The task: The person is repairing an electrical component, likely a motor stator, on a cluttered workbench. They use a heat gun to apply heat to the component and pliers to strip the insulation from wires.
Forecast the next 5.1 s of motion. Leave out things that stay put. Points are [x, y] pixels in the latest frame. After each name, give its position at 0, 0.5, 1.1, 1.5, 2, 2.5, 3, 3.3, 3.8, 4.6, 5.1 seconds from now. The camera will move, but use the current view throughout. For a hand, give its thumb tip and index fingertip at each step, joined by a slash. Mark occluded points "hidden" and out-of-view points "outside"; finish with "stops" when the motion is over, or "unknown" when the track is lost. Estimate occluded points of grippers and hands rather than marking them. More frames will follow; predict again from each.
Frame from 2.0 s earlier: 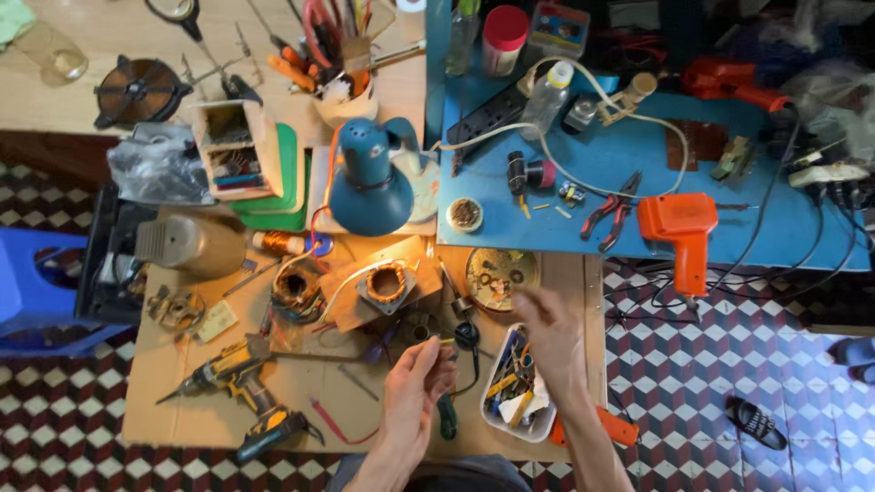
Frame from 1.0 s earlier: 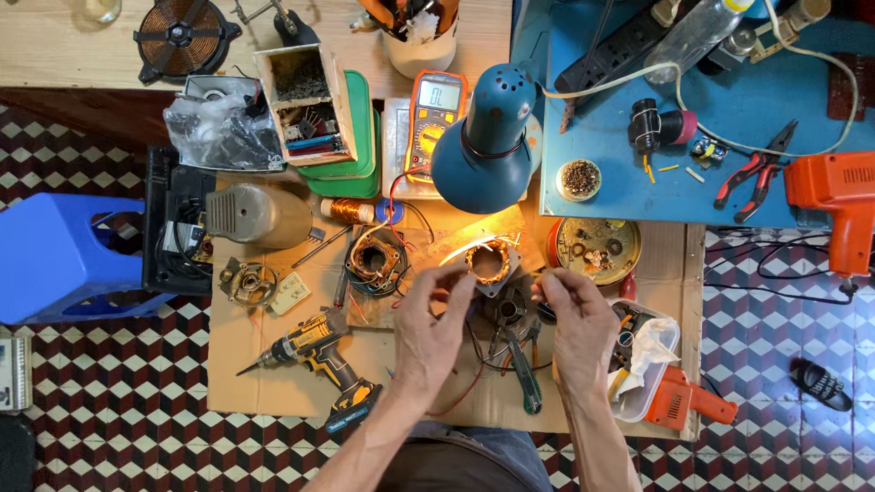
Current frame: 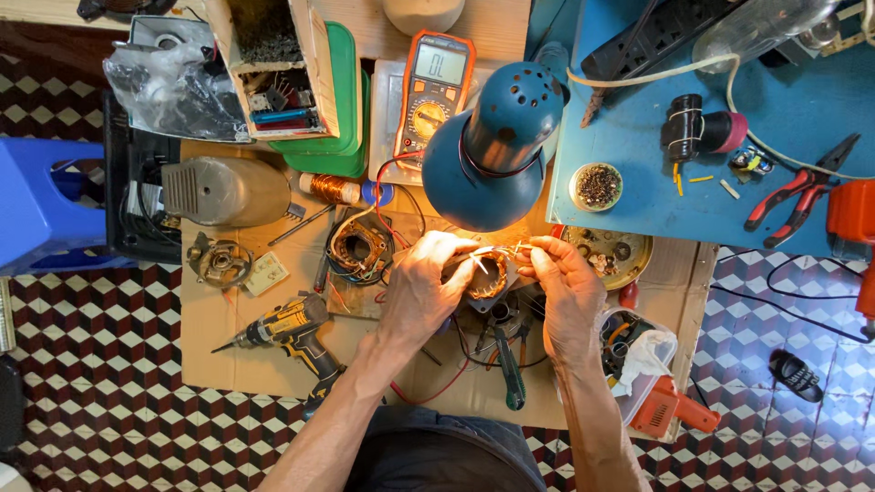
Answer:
short yellow insulating sleeve: [525, 246] [522, 251] [520, 250] [511, 250] [506, 251] [506, 253] [508, 254] [503, 257] stops
right hand: [539, 254]/[533, 241] [537, 258]/[532, 244] [534, 258]/[530, 243] [526, 257]/[524, 243] [523, 257]/[518, 244] [521, 252]/[516, 249] [522, 256]/[515, 249] [521, 265]/[517, 258] [518, 266]/[516, 257] stops

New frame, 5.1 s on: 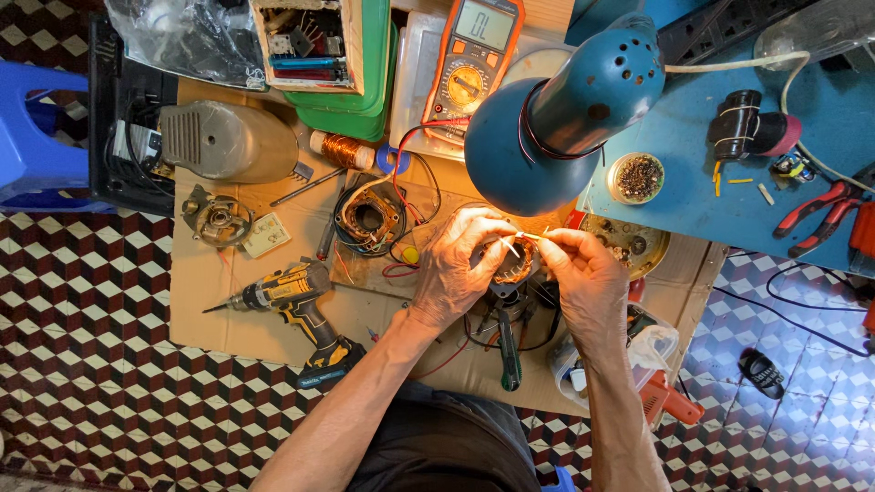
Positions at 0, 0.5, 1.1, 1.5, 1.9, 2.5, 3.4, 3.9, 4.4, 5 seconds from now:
right hand: [546, 245]/[544, 235] [559, 243]/[549, 236] [550, 240]/[545, 235] [554, 242]/[546, 234] [553, 240]/[549, 230] [541, 251]/[550, 245] [541, 249]/[546, 244] [533, 260]/[538, 251] [535, 261]/[540, 248] [544, 259]/[545, 248]

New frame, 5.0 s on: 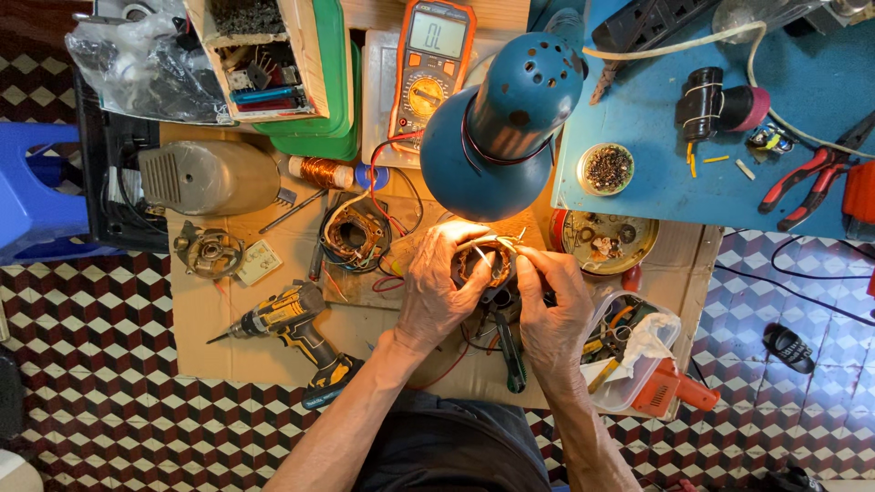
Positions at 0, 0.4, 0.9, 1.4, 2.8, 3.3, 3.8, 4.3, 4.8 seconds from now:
short white insulating sleeve: [745, 169] [745, 169] [745, 169] hidden [783, 133] [559, 205] [537, 210] [539, 214] [570, 255]
copper-wound motor stator with pale lead wires: [483, 265] [485, 259] [503, 229] [503, 229] [503, 229] [500, 239] [512, 234] [517, 230] [510, 253]
left hand: [489, 255]/[481, 231] [496, 249]/[484, 219] [480, 223]/[461, 191] [474, 214]/[458, 191] [484, 202]/[483, 191] [494, 210]/[496, 201] [499, 211]/[501, 195] [510, 223]/[500, 194] [508, 287]/[500, 258]
right hand: [524, 262]/[525, 250] [691, 226]/[680, 221] [768, 150]/[775, 141] [755, 131]/[769, 116] [788, 151]/[787, 158] [579, 212]/[569, 202] [558, 216]/[546, 209] [563, 219]/[551, 210] [590, 269]/[582, 253]

